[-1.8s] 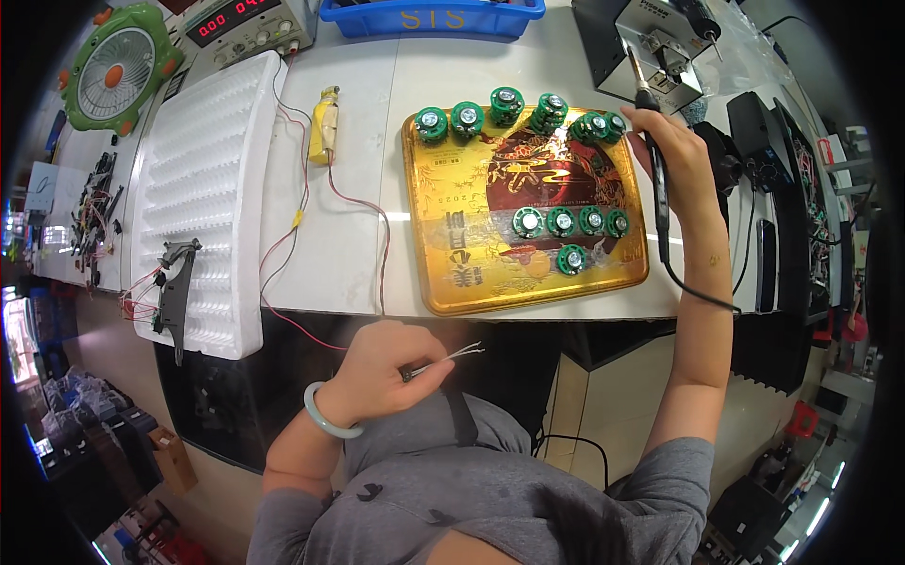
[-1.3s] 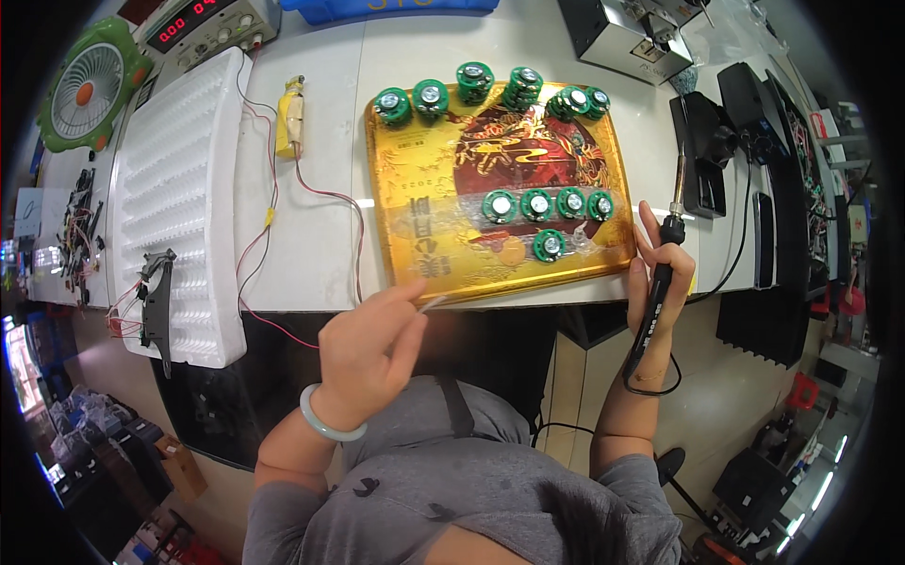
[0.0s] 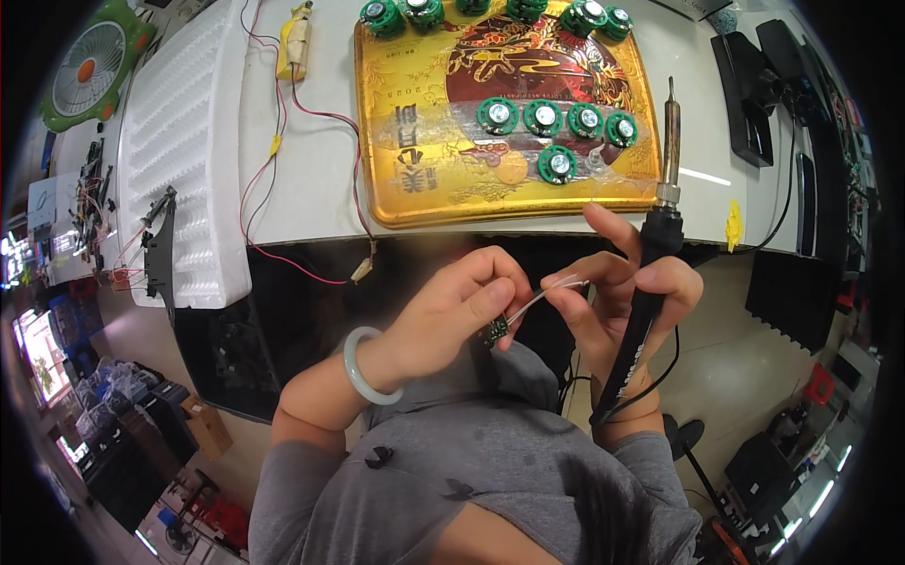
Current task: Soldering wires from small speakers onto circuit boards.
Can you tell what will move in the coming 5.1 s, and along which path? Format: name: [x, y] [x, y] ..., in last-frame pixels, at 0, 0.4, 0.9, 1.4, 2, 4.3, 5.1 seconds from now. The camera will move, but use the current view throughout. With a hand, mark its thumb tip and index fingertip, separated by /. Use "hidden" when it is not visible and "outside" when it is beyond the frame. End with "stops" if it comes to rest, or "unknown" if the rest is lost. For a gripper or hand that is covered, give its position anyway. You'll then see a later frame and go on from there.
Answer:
black soldering iron: [658, 247] [653, 254] [694, 250] [721, 208] [695, 210] [710, 220] [723, 195]
wired circuit board assembly with black plastic parts: [493, 331] [485, 308] [492, 308] hidden hidden hidden hidden
left hand: [520, 297]/[521, 298] [532, 311]/[523, 307] [541, 312]/[533, 310] [525, 227]/[516, 229] [521, 219]/[520, 221] unknown
right hand: [552, 299]/[637, 275] [548, 301]/[629, 281] [591, 298]/[671, 272] [742, 244]/[727, 196] [746, 257]/[710, 214] [761, 270]/[730, 227] [769, 251]/[740, 179]

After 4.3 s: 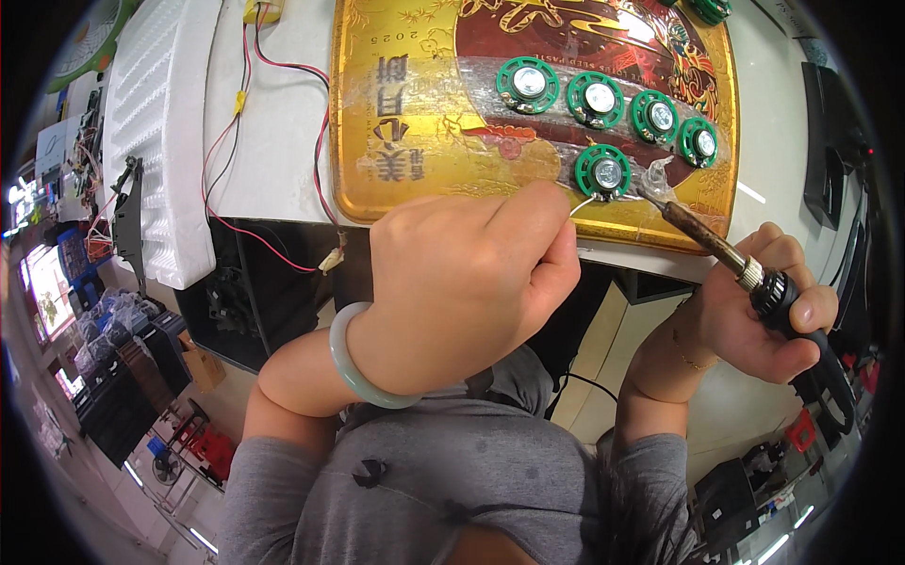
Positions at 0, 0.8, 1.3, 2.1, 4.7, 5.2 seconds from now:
black soldering iron: [775, 299] [798, 270] [799, 257] [756, 286] [754, 287] hidden
right hand: [806, 388]/[794, 318] [820, 361]/[819, 256] [823, 328]/[811, 237] [781, 353]/[764, 294] [782, 357]/[769, 293] unknown

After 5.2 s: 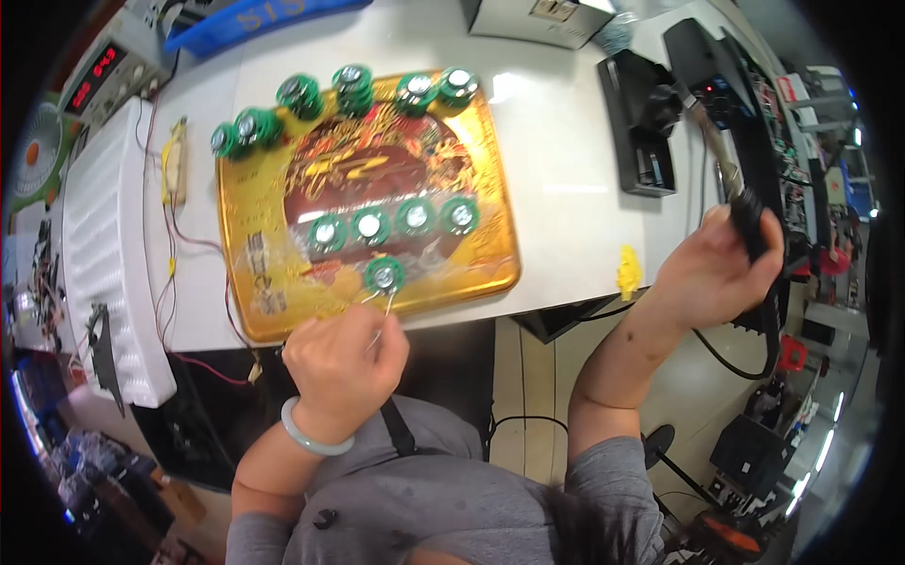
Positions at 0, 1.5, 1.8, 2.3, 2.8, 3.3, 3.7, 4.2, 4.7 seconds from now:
black soldering iron: [745, 215] [678, 97] [678, 97] [678, 97] [678, 97] [678, 97] hidden hidden hidden
small green speaker: [385, 277] [299, 422] [263, 412] [227, 401] hidden hidden hidden [236, 379] [236, 403]
wired circuit board assembly with black plastic parts: hidden [311, 447] [281, 472] [220, 418] [232, 395] [231, 399] [229, 405] [252, 391] [253, 407]
yellow taped power test probe: [174, 165] [174, 165] [174, 165] [232, 294] [339, 430] [320, 451] [323, 449] [323, 446] [326, 453]
left hand: [387, 322]/[378, 338] [302, 451]/[281, 398] [277, 473]/[276, 468] [217, 426]/[212, 398] [231, 431]/[227, 360] [249, 432]/[213, 362] [266, 438]/[200, 374] [278, 439]/[275, 413] [277, 470]/[266, 448]
right hand: [783, 269]/[760, 216] [493, 270]/[507, 275] [227, 266]/[226, 243] [122, 193]/[117, 111] [339, 440]/[307, 405] [297, 445]/[304, 454] [296, 430]/[300, 452] [295, 444]/[303, 441] [304, 473]/[306, 452]

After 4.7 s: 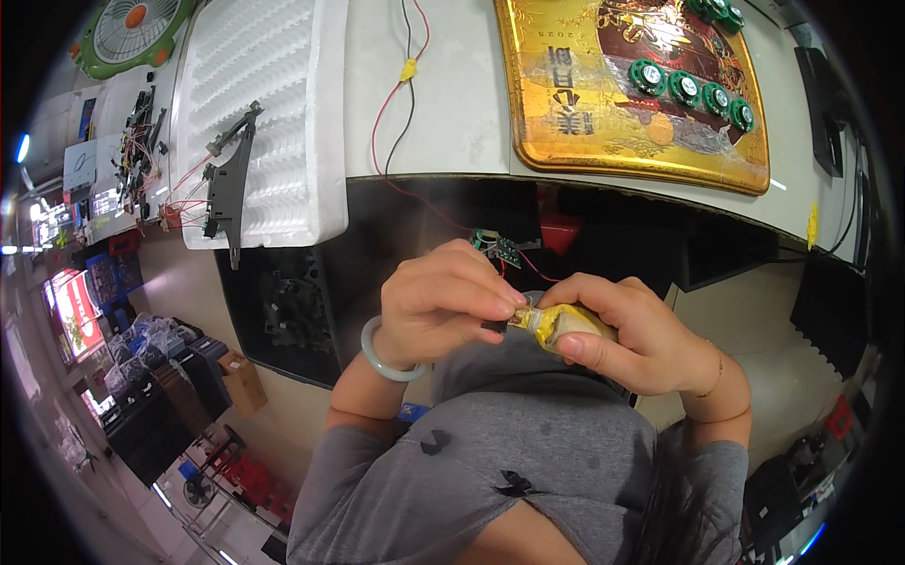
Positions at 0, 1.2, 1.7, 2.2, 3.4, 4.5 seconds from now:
small green speaker: [481, 240] hidden [488, 229] hidden [497, 288] [488, 292]
wired circuit board assembly with black plastic parts: [501, 250] [488, 233] [484, 250] [518, 270] [466, 343] [431, 348]
yellow taped power test probe: [568, 328] [548, 322] [544, 327] [563, 340] [577, 396] [554, 383]
left hand: [505, 344]/[505, 310] [506, 331]/[497, 333] [511, 337]/[506, 341] [518, 358]/[523, 358] [474, 379]/[467, 342] [437, 387]/[426, 345]
right hand: [561, 345]/[551, 322] [571, 340]/[562, 299] [589, 338]/[577, 306] [584, 358]/[580, 328] [580, 406]/[561, 372] [566, 396]/[548, 358]

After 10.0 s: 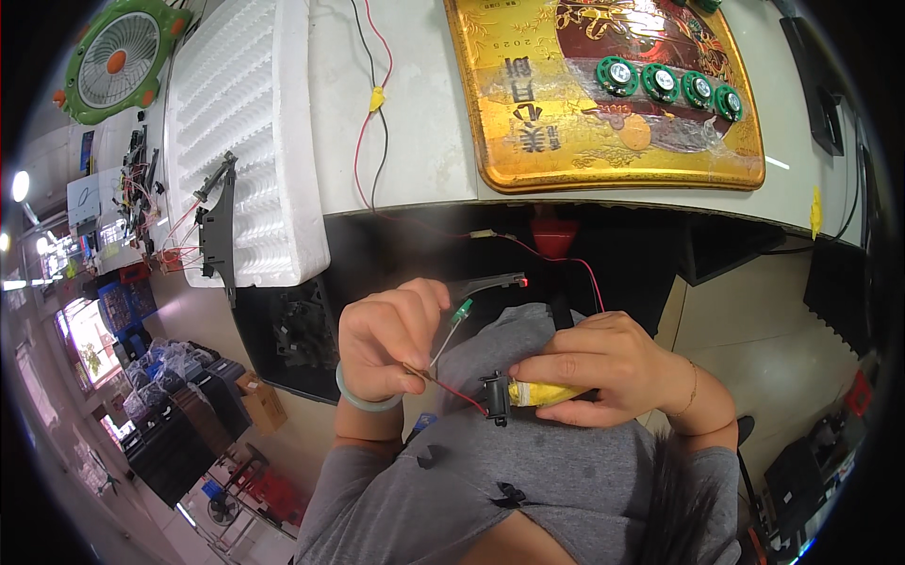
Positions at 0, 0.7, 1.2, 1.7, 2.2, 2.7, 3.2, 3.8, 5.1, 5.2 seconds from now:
small green speaker: hidden hidden [458, 307] [475, 301] [476, 294] [476, 288] [417, 327] hidden hidden hidden
wired circuit board assembly with black plastic parts: hidden hidden [413, 366] [439, 329] [444, 323] [447, 332] [345, 325] [232, 393] [616, 315] [576, 301]
yellow taped power test probe: hidden [544, 391] [544, 389] [551, 349] [531, 337] [515, 343] [421, 135] [366, 18] stops

